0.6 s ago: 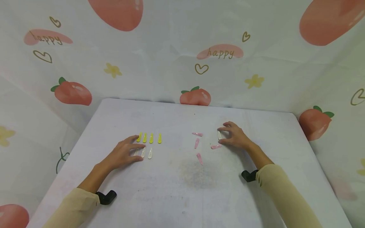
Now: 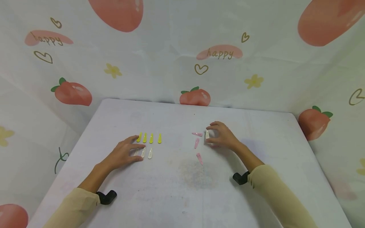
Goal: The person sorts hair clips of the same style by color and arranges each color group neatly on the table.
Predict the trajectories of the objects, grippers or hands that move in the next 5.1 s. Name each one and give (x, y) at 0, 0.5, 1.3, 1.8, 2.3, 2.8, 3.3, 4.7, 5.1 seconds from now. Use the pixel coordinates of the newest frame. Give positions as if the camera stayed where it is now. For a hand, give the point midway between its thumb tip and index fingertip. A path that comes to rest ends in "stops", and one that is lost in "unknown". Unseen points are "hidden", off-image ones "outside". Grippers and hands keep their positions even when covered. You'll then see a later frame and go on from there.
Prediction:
white hair clip: (207, 134) (177, 145) (159, 153) stops
left hand: (141, 154) (141, 154) (141, 154) (141, 154) (141, 154) (141, 154) (141, 154) (196, 161) (196, 164)
right hand: (205, 136) (173, 147) (155, 154) (159, 152) (203, 147) (219, 152) (217, 150) stops

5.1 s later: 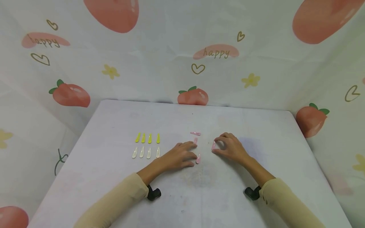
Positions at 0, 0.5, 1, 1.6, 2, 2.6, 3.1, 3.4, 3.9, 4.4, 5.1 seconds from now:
pink hair clip: (198, 159) (198, 159) (182, 152) (167, 152) (168, 152) hidden hidden hidden hidden (168, 152) (168, 152)
pink hair clip: (196, 141) (196, 141) (196, 141) (196, 141) (196, 141) (196, 141) (195, 143) (195, 141) (195, 142) (191, 143) (173, 150)
left hand: (194, 163) (199, 160) (182, 155) (166, 154) (168, 153) (190, 144) (195, 143) (192, 145) (195, 142) (191, 144) (172, 152)

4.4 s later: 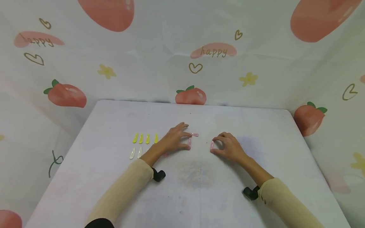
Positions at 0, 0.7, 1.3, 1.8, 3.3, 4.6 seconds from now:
pink hair clip: (212, 146) (212, 146) (200, 150) (182, 153) (179, 154) (179, 154)
pink hair clip: (189, 143) (171, 151) stops
pink hair clip: (194, 135) (194, 135) (194, 135) (194, 135) (193, 134) (190, 143)
left hand: (189, 144) (170, 153) stops
right hand: (211, 147) (210, 148) (198, 151) (180, 155) (195, 140) (189, 142)

